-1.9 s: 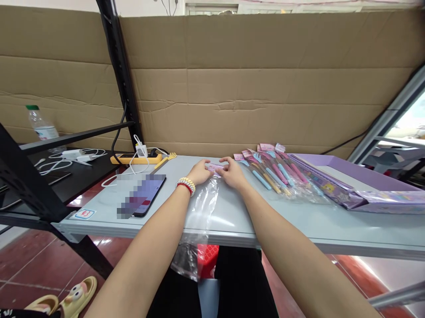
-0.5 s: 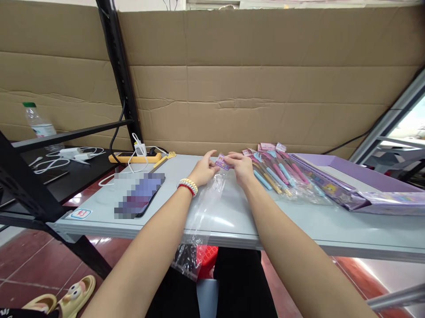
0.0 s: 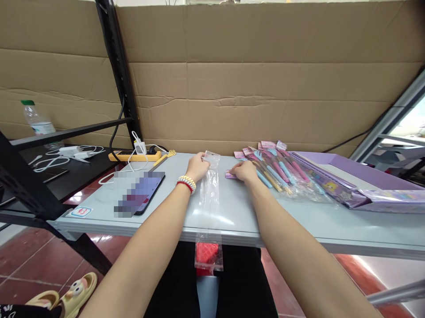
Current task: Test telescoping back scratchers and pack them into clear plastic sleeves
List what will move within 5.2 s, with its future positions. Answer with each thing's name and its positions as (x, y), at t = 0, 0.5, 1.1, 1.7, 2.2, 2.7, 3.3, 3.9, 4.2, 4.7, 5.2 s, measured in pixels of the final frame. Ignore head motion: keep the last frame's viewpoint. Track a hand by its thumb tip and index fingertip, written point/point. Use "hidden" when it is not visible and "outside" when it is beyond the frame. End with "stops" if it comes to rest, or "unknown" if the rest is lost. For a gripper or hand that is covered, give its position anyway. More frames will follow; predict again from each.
clear plastic sleeve: (210, 210) (205, 213) (221, 187) (266, 151) (355, 178) (363, 182) stops
blue telescoping back scratcher: hidden hidden hidden hidden hidden (287, 171) (222, 147) (240, 154) (240, 154) (240, 155) (234, 158)
clear plastic sleeve with label: hidden hidden hidden hidden hidden (289, 172) (221, 145) (238, 152) (241, 150) (246, 150) (243, 153)
light blue handle grip: hidden hidden hidden hidden hidden hidden (219, 163) (228, 162) (227, 160) (227, 162) (224, 165)
left hand: (207, 165)/(210, 158) (213, 167)/(215, 160) (190, 151)/(191, 152) (201, 144)/(192, 139) (212, 157)/(212, 152) (214, 162)/(216, 164) (215, 151)/(215, 161) (211, 160)/(215, 159) (217, 166)/(219, 163) (215, 170)/(215, 170) (223, 169)/(217, 173)
right hand: (230, 172)/(233, 171) (225, 155)/(225, 161) (211, 167)/(216, 158) (276, 170)/(281, 161) (342, 175)/(360, 176) (276, 169)/(284, 173) (217, 152)/(221, 157) (235, 149)/(238, 154) (236, 150)/(239, 155) (251, 144)/(251, 150) (248, 148)/(248, 152)

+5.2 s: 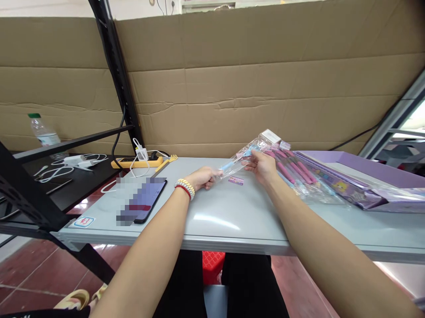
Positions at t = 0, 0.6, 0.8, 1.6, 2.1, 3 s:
blue telescoping back scratcher: (236, 161) (209, 143) (218, 146) (233, 166) (228, 166) (224, 167)
clear plastic sleeve with label: (246, 155) (279, 152) (281, 157) (271, 161) (262, 165) (262, 165)
light blue handle grip: (226, 168) (203, 150) (210, 153) (223, 168) hidden hidden
left hand: (226, 172)/(220, 177) (202, 153)/(203, 160) (208, 155)/(208, 162) (220, 168)/(217, 174) (223, 168)/(222, 171) (226, 168)/(227, 170)
right hand: (251, 150)/(251, 154) (301, 156)/(289, 153) (286, 148)/(279, 152) (246, 155)/(247, 158) (233, 158)/(239, 156) (225, 162)/(226, 171)

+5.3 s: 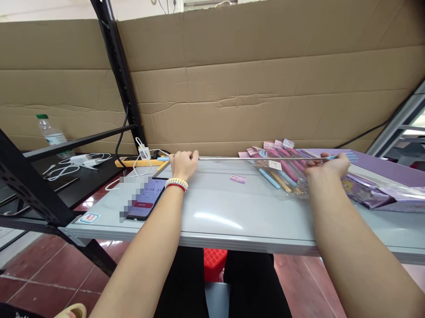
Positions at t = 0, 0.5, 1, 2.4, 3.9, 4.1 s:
blue telescoping back scratcher: (256, 158) (226, 159) (213, 168) (226, 151) (209, 158) (208, 158)
light blue handle grip: hidden (178, 170) (176, 170) (196, 149) (193, 157) (193, 158)
left hand: (196, 152)/(195, 165) (219, 156)/(210, 168) (219, 163)/(208, 170) (196, 145)/(197, 155) (220, 150)/(222, 159) (219, 147)/(221, 160)

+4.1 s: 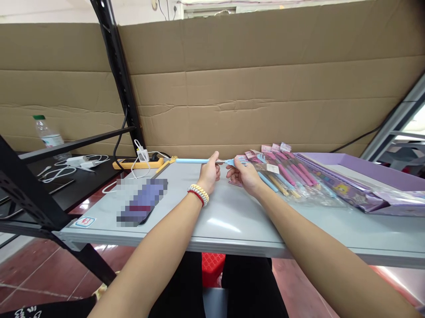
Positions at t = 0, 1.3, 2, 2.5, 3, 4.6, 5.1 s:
blue telescoping back scratcher: (207, 161) (230, 148) (235, 156) (222, 155) (218, 152) (220, 161) (216, 163)
light blue handle grip: (192, 161) (165, 146) (142, 147) (191, 153) (187, 152) (138, 158) (135, 160)
left hand: (218, 151)/(220, 163) (184, 135)/(187, 147) (141, 141)/(153, 147) (211, 144)/(210, 156) (198, 139)/(203, 151) (139, 148)/(145, 151) unknown

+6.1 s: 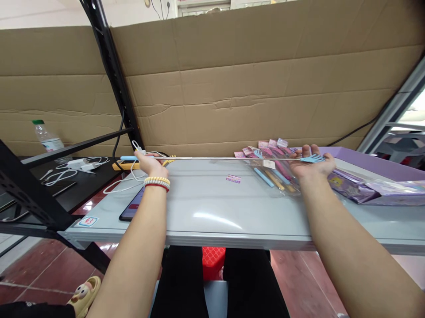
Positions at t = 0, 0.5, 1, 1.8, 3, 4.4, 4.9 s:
blue telescoping back scratcher: (222, 158) (219, 158) (216, 161) (228, 149) (237, 156) (254, 151) (258, 150)
light blue handle grip: (134, 158) (182, 159) (197, 162) (218, 158) (227, 166) (227, 173) (228, 172)
left hand: (137, 152)/(149, 156) (196, 155)/(206, 154) (212, 156)/(223, 157) (217, 161)/(219, 165) (226, 168)/(224, 176) (237, 176)/(233, 177) (238, 173)/(227, 181)
right hand: (323, 153)/(314, 146) (268, 147)/(249, 148) (251, 149)/(230, 155) (228, 138)/(228, 148) (240, 145)/(242, 151) (230, 149)/(244, 160) (230, 152)/(245, 158)

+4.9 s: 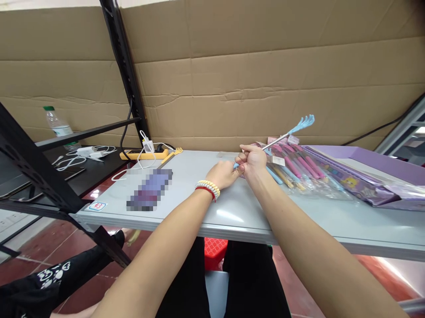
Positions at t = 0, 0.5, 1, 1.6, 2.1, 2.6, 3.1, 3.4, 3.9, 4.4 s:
blue telescoping back scratcher: (269, 145) (269, 144) (269, 144) (286, 146) (299, 145) (295, 143) (287, 140) (281, 143) (278, 141) (277, 143)
light blue handle grip: (235, 166) (232, 164) (230, 165) (229, 166) (218, 154) (220, 156) (209, 151) (201, 153) (189, 156) (178, 159)
left hand: (246, 167)/(234, 176) (246, 169)/(229, 173) (243, 171)/(233, 169) (249, 175)/(227, 177) (218, 156)/(223, 155) (226, 157)/(230, 150) (208, 160)/(208, 150) (199, 164)/(202, 159) (181, 155)/(182, 157) (219, 151)/(216, 160)
right hand: (239, 145)/(255, 153) (244, 142)/(255, 153) (234, 148)/(251, 157) (268, 139)/(272, 150) (284, 140)/(283, 152) (274, 137)/(273, 152) (266, 138)/(265, 153) (266, 138)/(263, 154) (268, 136)/(258, 152) (266, 137)/(258, 151)

